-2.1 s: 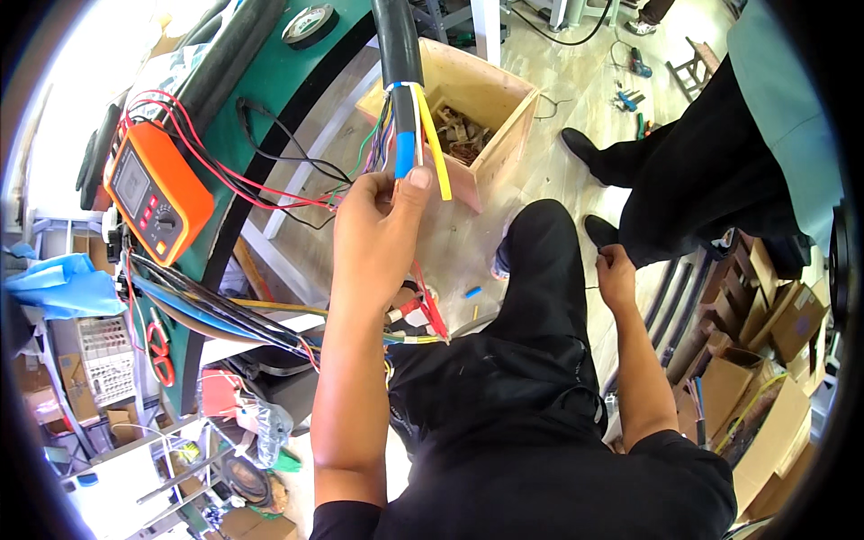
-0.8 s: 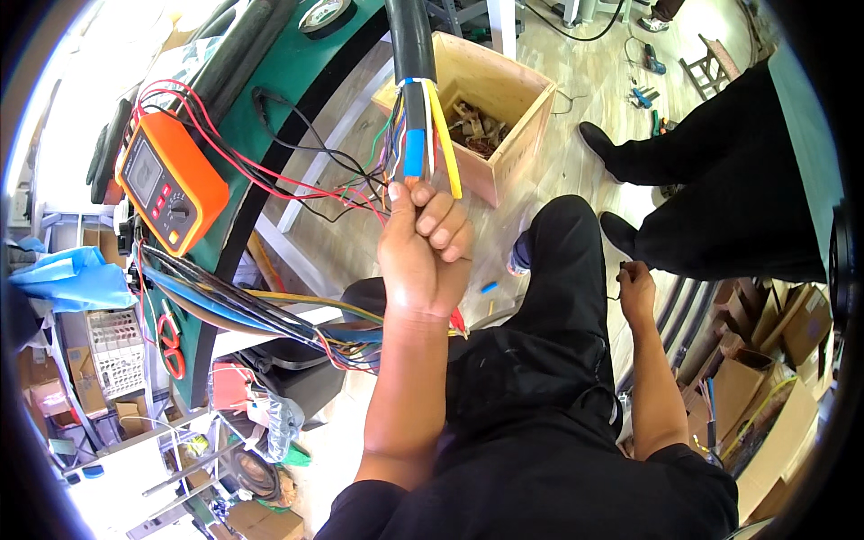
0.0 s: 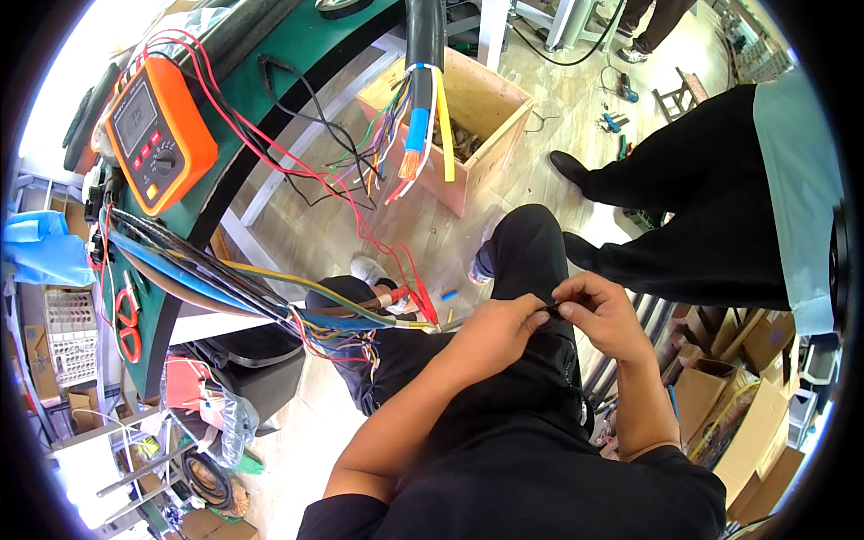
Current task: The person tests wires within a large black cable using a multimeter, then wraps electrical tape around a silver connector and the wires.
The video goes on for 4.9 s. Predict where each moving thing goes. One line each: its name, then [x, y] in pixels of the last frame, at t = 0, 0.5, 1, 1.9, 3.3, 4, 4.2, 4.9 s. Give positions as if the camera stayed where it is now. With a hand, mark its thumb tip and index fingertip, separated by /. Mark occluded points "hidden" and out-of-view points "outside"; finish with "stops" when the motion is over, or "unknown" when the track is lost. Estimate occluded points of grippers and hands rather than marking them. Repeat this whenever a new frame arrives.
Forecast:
roll of black electrical tape: [343, 5] [343, 5] [343, 5] outside [503, 242] [483, 184] [472, 177] [477, 178]
scrap of black tape: [552, 308] [578, 226] hidden hidden hidden hidden hidden hidden
left hand: [544, 318]/[539, 307] [472, 301]/[460, 299] [427, 369]/[421, 374] [446, 363]/[452, 360] [471, 263]/[465, 268] [377, 160]/[375, 169] [366, 150]/[370, 159] [391, 161]/[394, 170]
right hand: [563, 306]/[559, 297] [603, 263]/[602, 260] [542, 361]/[545, 365] outside [516, 278]/[518, 240] [470, 180]/[496, 189] [450, 171]/[481, 187] [454, 171]/[485, 186]

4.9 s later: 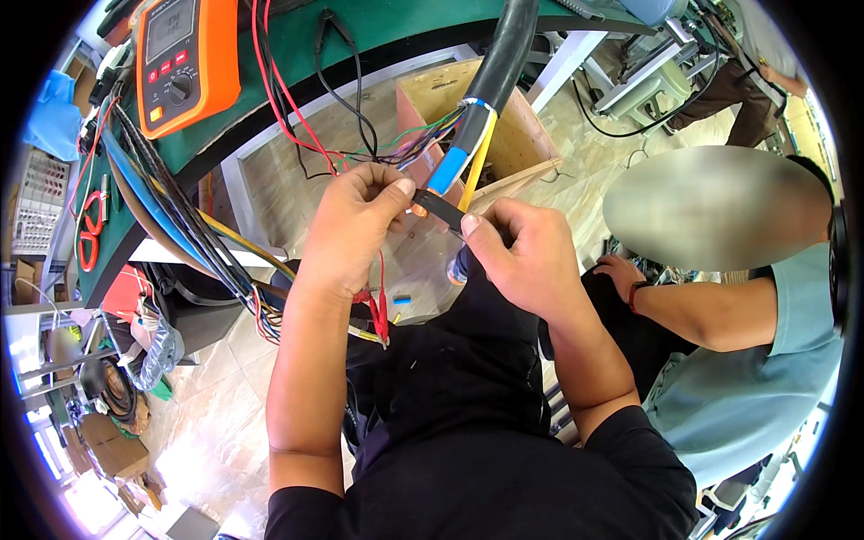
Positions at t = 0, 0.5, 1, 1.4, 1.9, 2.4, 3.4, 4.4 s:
roll of black electrical tape: [483, 232] [483, 233] [479, 227] hidden hidden hidden hidden [424, 237]
white zip tie: hidden hidden hidden hidden hidden hidden [564, 121] [559, 190]
thick black cable with exposed wires: [478, 105] [483, 106] [489, 107] [488, 106] [474, 100] [460, 100] [464, 100] [467, 99]
left hand: [409, 181]/[408, 189] [421, 187]/[423, 199] [432, 201]/[419, 221] [430, 199]/[412, 221] [395, 212]/[383, 210] [408, 224]/[382, 194] [410, 203]/[390, 187] [414, 221]/[391, 193]
right hand: [467, 223]/[487, 244] [468, 224]/[482, 246] [464, 223]/[480, 245] [431, 208]/[443, 240] [396, 194]/[394, 230] [399, 191]/[397, 224] [414, 197]/[412, 226] [556, 196]/[519, 199]

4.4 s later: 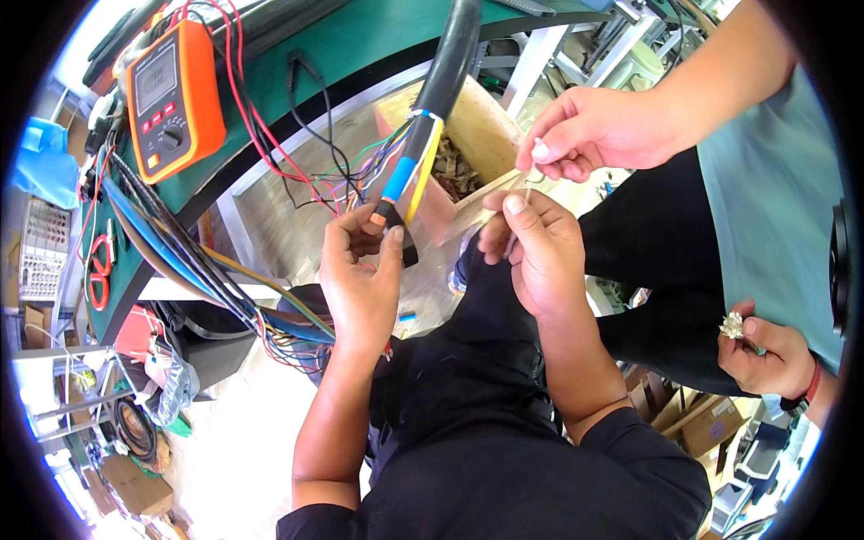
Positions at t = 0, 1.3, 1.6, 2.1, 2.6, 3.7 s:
white zip tie: [527, 186] [396, 227] [395, 225] [424, 231] [414, 214] [393, 211]
left hand: [395, 234]/[371, 212] [361, 214]/[368, 211] [358, 206]/[367, 200] [390, 232]/[373, 209] stops
right hand: [520, 192]/[488, 200] [405, 230]/[422, 248] [407, 232]/[417, 247] [423, 240]/[426, 233] [418, 217]/[407, 217] [403, 219]/[403, 219]

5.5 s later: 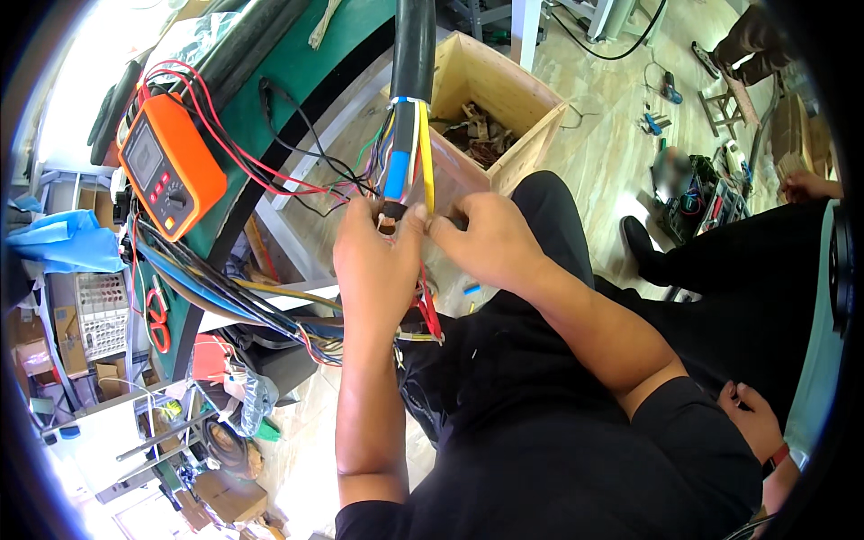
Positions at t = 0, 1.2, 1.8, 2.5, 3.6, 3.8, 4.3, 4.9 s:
roll of black electrical tape: [456, 220] [457, 248] [618, 310] [364, 122] [381, 138] [389, 151] [383, 151] [369, 81]
white zip tie: hidden hidden hidden hidden [483, 277] [493, 271] [476, 276] [451, 304]
thick black cable with exposed wires: [409, 101] [412, 100] [422, 96] [416, 58] [432, 66] [435, 60] [434, 69] [432, 105]
left hand: [410, 214]/[385, 217] [412, 197]/[387, 206] [421, 210]/[380, 221] [380, 193]/[415, 201] [428, 195]/[439, 200] [436, 194]/[444, 195] [433, 192]/[436, 179] [458, 261]/[454, 250]
right hand: [431, 224]/[463, 243] [434, 238]/[463, 247] [586, 283]/[596, 298] [375, 161]/[380, 117] [401, 155]/[405, 134] [414, 163]/[415, 143] [402, 153]/[412, 137] [362, 93]/[394, 78]

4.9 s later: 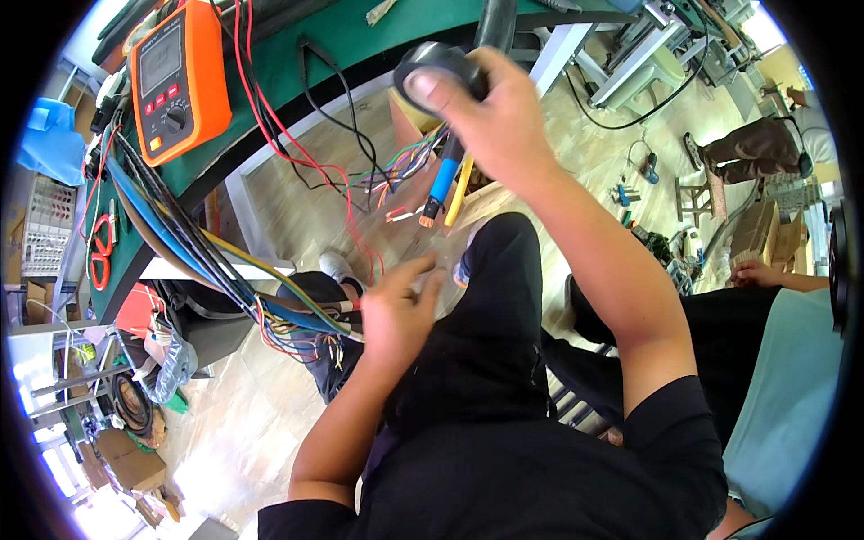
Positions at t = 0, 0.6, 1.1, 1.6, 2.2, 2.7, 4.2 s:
white zip tie: [424, 313] [392, 336] [439, 311] [495, 227] [486, 231] [453, 253] [432, 235]
thick black cable with exposed wires: [459, 135] [459, 135] [459, 135] [459, 135] [448, 119] [442, 119] [457, 118]
left hand: [435, 273]/[432, 261] [326, 258]/[372, 254] [372, 248]/[408, 243] [403, 248]/[408, 240] [400, 206]/[419, 236] [346, 268]/[364, 302] [416, 240]/[407, 216]
right hand: [419, 83]/[443, 81] [445, 105]/[450, 96] [457, 301]/[451, 309] [513, 259]/[503, 270] [505, 263]/[497, 273] [481, 278]/[476, 282] [453, 239]/[458, 252]

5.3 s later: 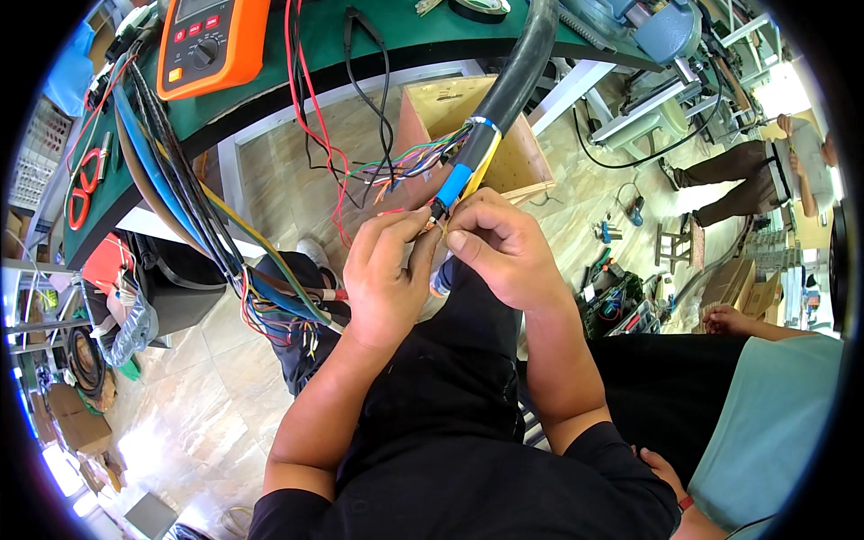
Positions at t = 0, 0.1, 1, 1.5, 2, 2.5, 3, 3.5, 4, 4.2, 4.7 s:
white zip tie: [443, 227] [442, 226] [438, 225] [438, 225] [436, 222] [433, 219] [435, 218] [423, 211] [428, 207] [430, 213] [410, 198]
left hand: [426, 231]/[421, 213] [425, 232]/[420, 215] [429, 233]/[422, 213] [429, 234]/[422, 215] [429, 232]/[421, 218] [418, 221]/[417, 215] [422, 200]/[416, 210] [415, 195]/[409, 206] [420, 206]/[410, 212] [418, 201]/[409, 205] [381, 175]/[382, 180]
right hand: [452, 241]/[450, 240] [450, 241]/[449, 238] [450, 234]/[450, 236] [452, 234]/[452, 233] [447, 230]/[453, 229] [444, 229]/[448, 221] [433, 230]/[440, 213] [430, 224]/[438, 217] [429, 229]/[438, 216] [434, 228]/[443, 217] [439, 227]/[444, 220]

